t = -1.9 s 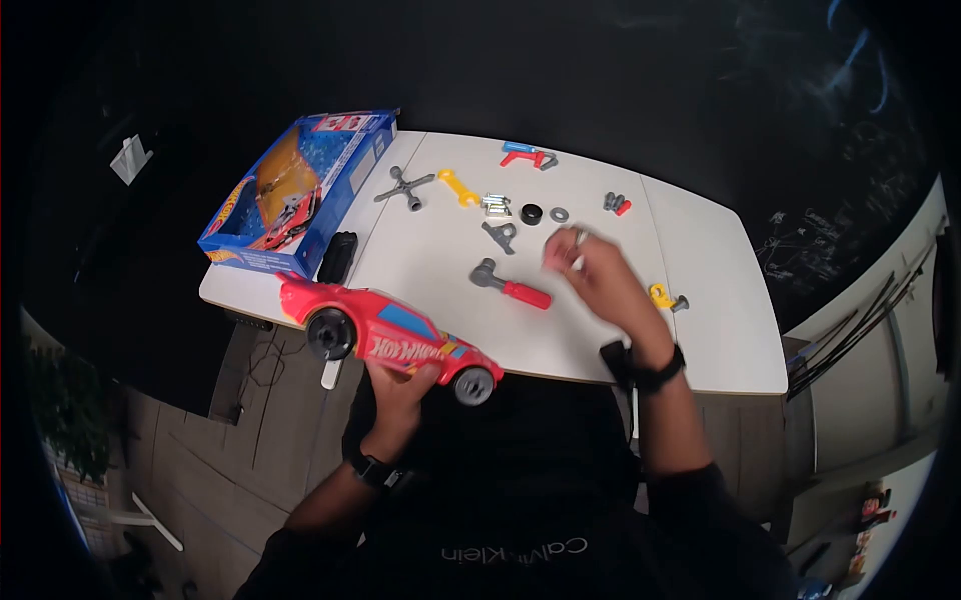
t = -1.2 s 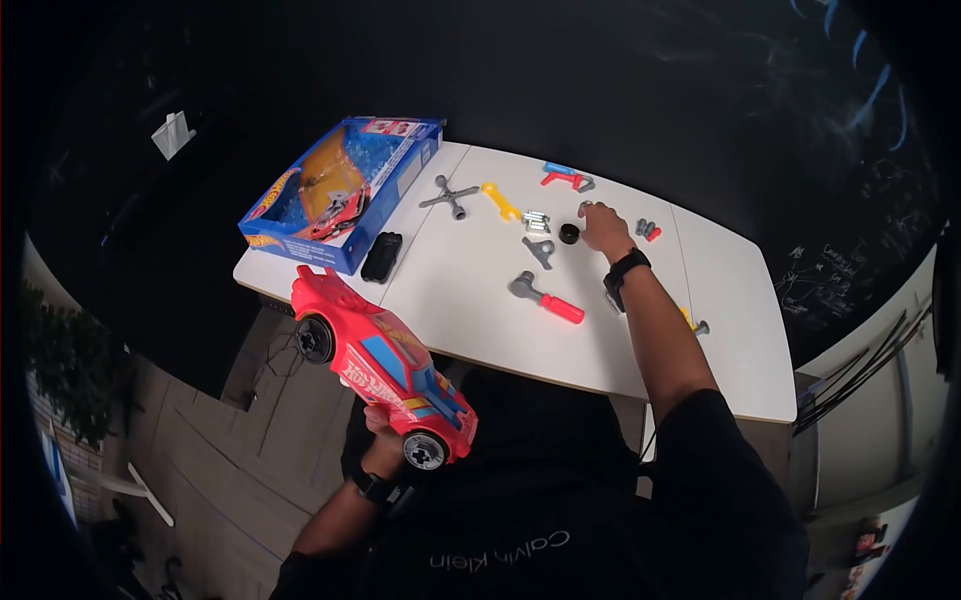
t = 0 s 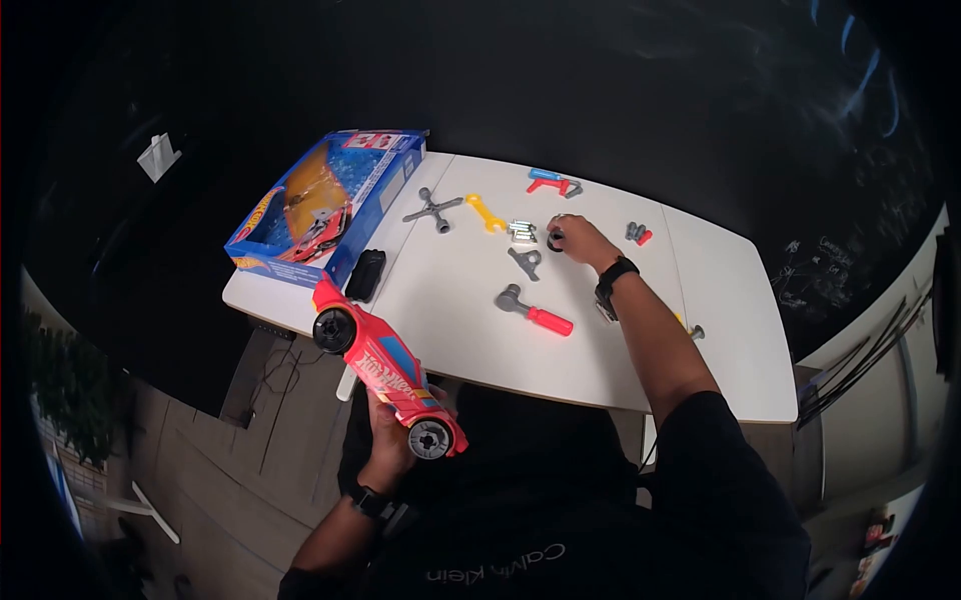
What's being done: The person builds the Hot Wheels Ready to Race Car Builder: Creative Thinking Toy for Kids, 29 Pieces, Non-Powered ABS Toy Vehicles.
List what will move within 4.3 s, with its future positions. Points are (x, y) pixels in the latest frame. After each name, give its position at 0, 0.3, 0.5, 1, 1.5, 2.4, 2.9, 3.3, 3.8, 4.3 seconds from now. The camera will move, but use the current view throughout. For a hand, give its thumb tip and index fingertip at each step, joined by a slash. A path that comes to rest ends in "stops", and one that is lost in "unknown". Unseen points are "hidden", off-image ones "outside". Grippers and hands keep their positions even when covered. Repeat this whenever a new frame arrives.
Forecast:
red and yellow toy car: (386, 369) (388, 367) (391, 367) (395, 364) (399, 359) (416, 362) (422, 358) (435, 353) (443, 344) (433, 343)
black toy tire: (556, 242) (554, 245) (555, 245) (556, 259) (545, 269) (563, 319) (563, 330) (582, 344) (572, 358) (536, 385)
gray wheel hub ring: (556, 232) (558, 236) (559, 236) (558, 242) (558, 251) (571, 290) (570, 299) (585, 315) (573, 332) (562, 354)
left hand: (369, 407)/(407, 358) (380, 408)/(404, 356) (384, 410)/(398, 355) (383, 405)/(395, 361) (386, 396)/(403, 362) (395, 392)/(417, 366) (416, 390)/(428, 352) (414, 383)/(437, 354) (431, 365)/(443, 343) (437, 359)/(436, 328)
right hand: (557, 241)/(550, 227) (557, 246)/(549, 230) (553, 247)/(552, 232) (554, 249)/(561, 238) (546, 245)/(537, 245) (572, 280)/(563, 276) (574, 303)/(564, 285) (592, 299)/(581, 302) (570, 327)/(563, 316) (551, 357)/(545, 332)

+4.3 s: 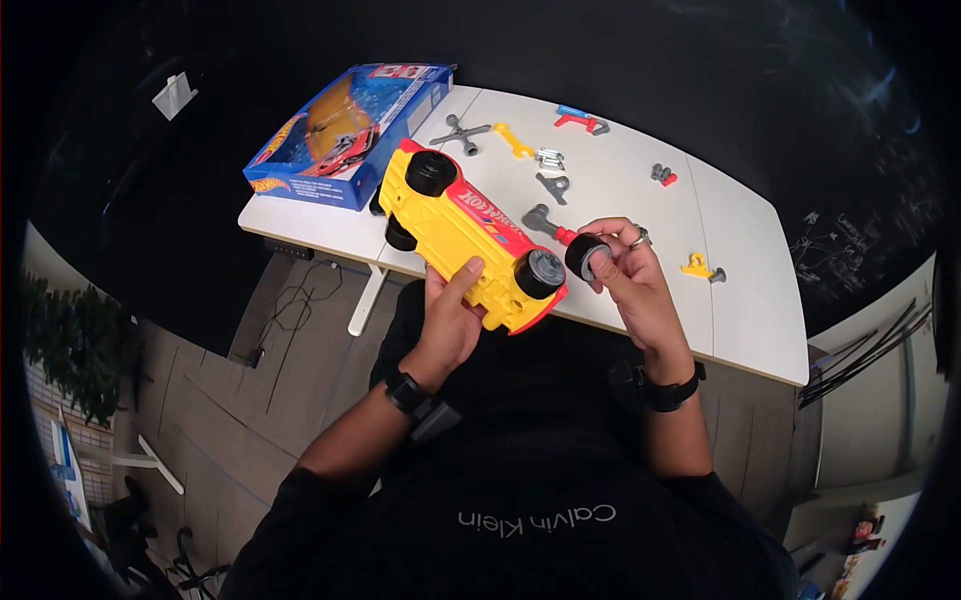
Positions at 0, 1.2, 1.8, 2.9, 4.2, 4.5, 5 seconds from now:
red and yellow toy car: (466, 240) (446, 247) (455, 248) (394, 261) (373, 262) stops
black toy tire: (587, 256) (543, 297) (531, 300) (466, 298) (455, 273) stops
gray wheel hub ring: (596, 261) (544, 310) (528, 310) (466, 300) (457, 273) stops
gray toy bolt: (656, 169) (656, 169) (656, 169) (658, 171) (482, 277) (476, 274) (466, 270)
left hand: (471, 254)/(469, 228) (488, 282)/(467, 231) (515, 304)/(492, 238) (443, 293)/(413, 257) (433, 273)/(389, 263) (440, 274)/(393, 267) (441, 271)/(400, 263)
right hand: (591, 250)/(584, 229) (530, 312)/(552, 270) (515, 301)/(537, 252) (656, 178)/(666, 153) (475, 289)/(463, 260) (453, 296)/(458, 280) (485, 272)/(456, 262)

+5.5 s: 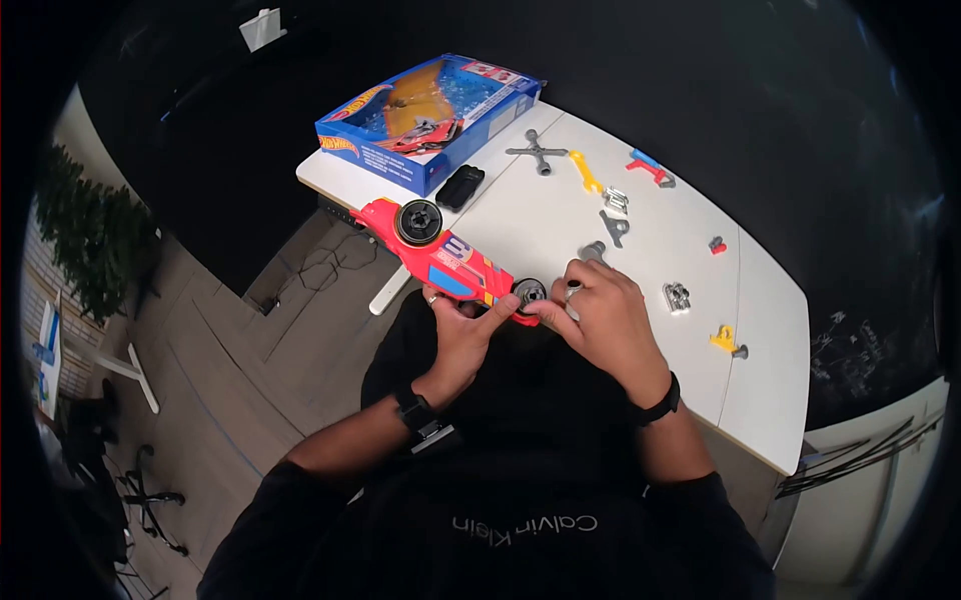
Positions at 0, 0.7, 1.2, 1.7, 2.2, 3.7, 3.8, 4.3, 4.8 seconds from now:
red and yellow toy car: (451, 261) (459, 268) (463, 264) (472, 263) (496, 256) (547, 229) (572, 236) (624, 286) (572, 246)
black toy tire: (529, 294) (538, 302) (544, 307) (549, 308) (565, 300) (583, 322) hidden hidden hidden
gray wheel hub ring: (529, 294) (540, 302) (543, 308) (548, 310) (565, 300) hidden hidden hidden hidden
gray toy bolt: (533, 295) (589, 312) (614, 325) (632, 334) (658, 326) (623, 327) hidden hidden hidden
left hand: (505, 293)/(464, 265) (521, 304)/(486, 267) (523, 307)/(489, 271) (526, 304)/(492, 265) (548, 296)/(523, 262) (582, 297)/(523, 224) (584, 319)/(532, 226) (565, 325)/(592, 244) (538, 286)/(556, 248)
right hand: (553, 301)/(554, 284) (564, 318)/(567, 296) (574, 326)/(577, 300) (572, 330)/(590, 310) (610, 322)/(603, 304) (612, 318)/(643, 256) (625, 309)/(657, 248) (659, 295)/(658, 275) (637, 288)/(603, 266)

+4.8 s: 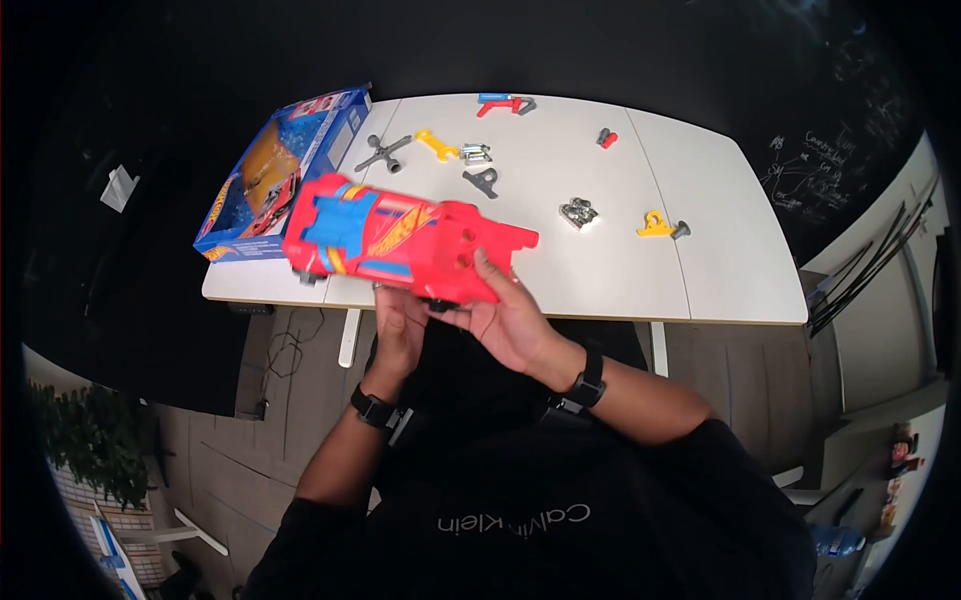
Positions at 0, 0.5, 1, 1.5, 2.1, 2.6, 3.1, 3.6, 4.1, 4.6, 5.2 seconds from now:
red and yellow toy car: (402, 240) (367, 266) (390, 267) (397, 273) (405, 291) (411, 293) (397, 288) (388, 292) (368, 287) stops
chrome toy engine with two holes: (578, 213) (548, 211) (518, 210) (476, 256) (503, 257) (485, 268) (467, 277) (436, 283) (412, 278) (405, 288) (409, 288)
gray toy bolt: (604, 135) (604, 135) (604, 135) (604, 135) (604, 135) (604, 135) (604, 135) (604, 135) (604, 135) (603, 135) (577, 91)
left hand: (389, 297)/(401, 247) (351, 287)/(363, 257) (387, 273)/(392, 250) (427, 293)/(407, 258) (445, 307)/(431, 275) (453, 317)/(437, 277) (410, 294)/(413, 261) (394, 301)/(391, 271) (357, 293)/(368, 270) (365, 298)/(368, 272) (371, 299)/(371, 277)
right hand: (483, 243)/(449, 239) (549, 225)/(561, 198) (519, 230)/(521, 186) (448, 273)/(462, 231) (482, 231)/(499, 243) (478, 240)/(494, 217) (468, 266)/(477, 237) (447, 303)/(444, 248) (516, 186)/(535, 178) (601, 136)/(605, 116) (576, 69)/(569, 86)

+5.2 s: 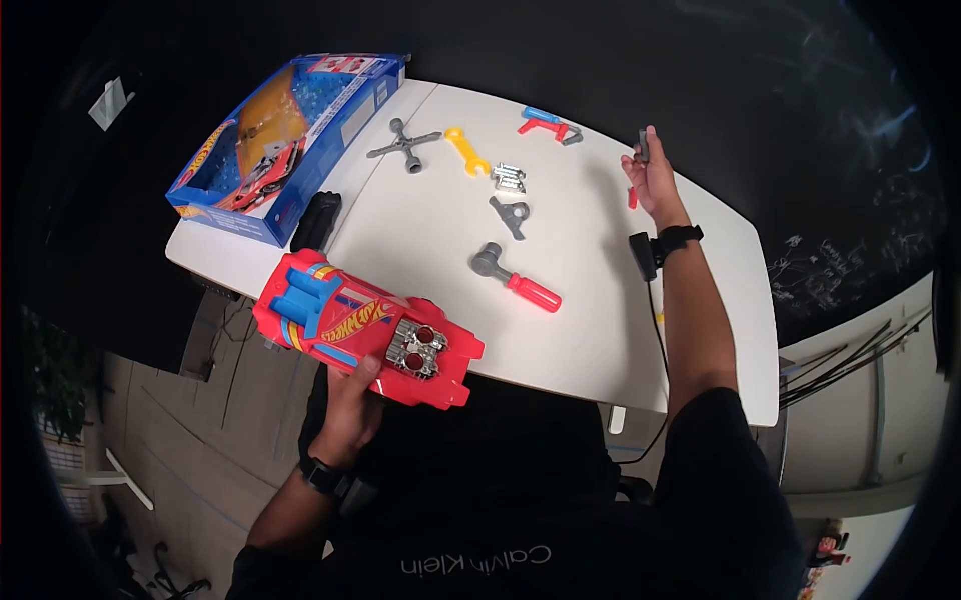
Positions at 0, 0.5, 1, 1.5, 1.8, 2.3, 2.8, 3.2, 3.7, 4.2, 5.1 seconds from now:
red and yellow toy car: (365, 330) (360, 329) (345, 335) (330, 338) (334, 335) (338, 339) (331, 338) (333, 336) (343, 331) (348, 321) (328, 332)
chrome toy engine with two holes: (416, 348) (416, 347) (409, 362) (397, 361) (402, 357) (412, 370) (409, 373) (412, 367) (421, 367) (419, 359) (418, 354)
gray toy bolt: (643, 148) (444, 316) (397, 362) (383, 368) (407, 349) (384, 392) (400, 380) (403, 371) (413, 373) (414, 347) (399, 366)
gray toy bolt: (572, 138) (572, 138) (572, 138) (572, 138) (572, 138) (572, 138) (572, 138) (572, 138) (572, 138) (571, 138) (415, 379)
left hand: (368, 353)/(367, 311) (385, 347)/(365, 308) (386, 353)/(341, 319) (372, 353)/(327, 319) (374, 350)/(322, 321) (388, 361)/(333, 324) (388, 363)/(329, 334) (390, 362)/(332, 336) (401, 363)/(339, 332) (398, 356)/(333, 316) (395, 358)/(329, 328)
right hand: (651, 125)/(636, 140) (458, 323)/(459, 306) (419, 362)/(412, 340) (413, 362)/(438, 354) (453, 353)/(463, 344) (410, 379)/(406, 356) (440, 369)/(419, 355) (440, 356)/(416, 335) (534, 203)/(545, 193) (582, 148)/(574, 131) (449, 385)/(424, 369)

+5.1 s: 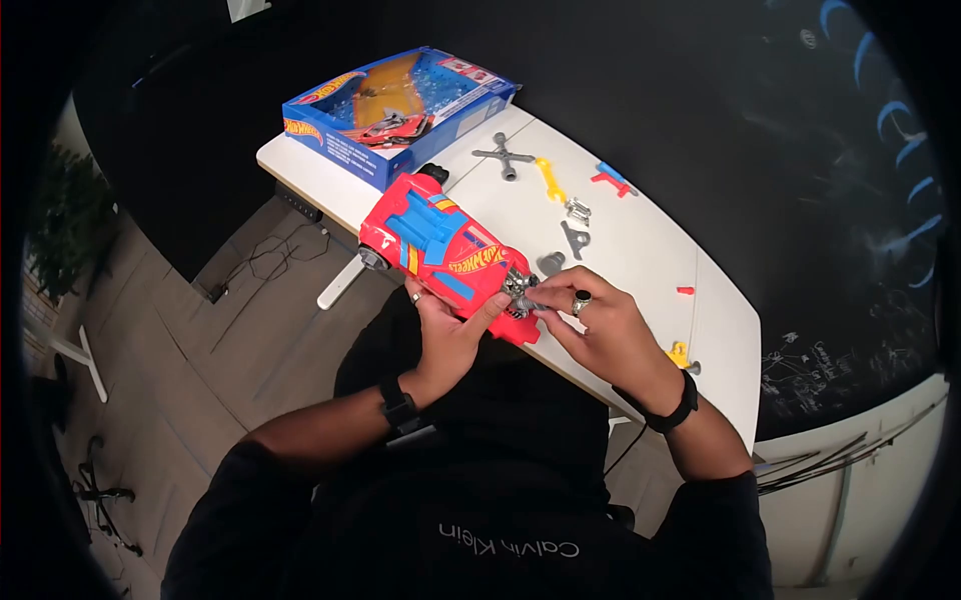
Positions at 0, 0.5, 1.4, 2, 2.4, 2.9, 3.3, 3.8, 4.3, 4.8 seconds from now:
red and yellow toy car: (451, 255) (477, 252) (482, 254) (497, 260) (508, 260) (513, 267) (493, 262) (454, 263) (404, 263) (421, 265)
chrome toy engine with two holes: (518, 294) (543, 295) (548, 295) (554, 311) (563, 317) (562, 329) (550, 319) (515, 313) (477, 303) (485, 302)
gray toy bolt: (530, 280) (556, 285) (560, 286) (564, 299) (576, 308) hidden hidden hidden hidden hidden
gray toy bolt: (526, 301) (543, 307) (551, 305) (558, 318) (568, 329) (573, 343) (560, 333) (518, 332) (488, 328) (507, 331)
left hand: (501, 290)/(448, 254) (523, 290)/(472, 251) (525, 286)/(480, 252) (535, 296)/(492, 258) (543, 305)/(506, 257) (544, 314)/(510, 262) (534, 311)/(492, 261) (491, 301)/(452, 258) (454, 309)/(400, 265) (451, 296)/(409, 259)
right hand: (548, 314)/(536, 296) (552, 314)/(563, 311) (573, 311)/(568, 295) (559, 331)/(567, 302) (587, 332)/(577, 317) (569, 347)/(576, 321) (541, 339)/(557, 311) (520, 332)/(517, 302) (478, 326)/(496, 305) (496, 324)/(519, 300)

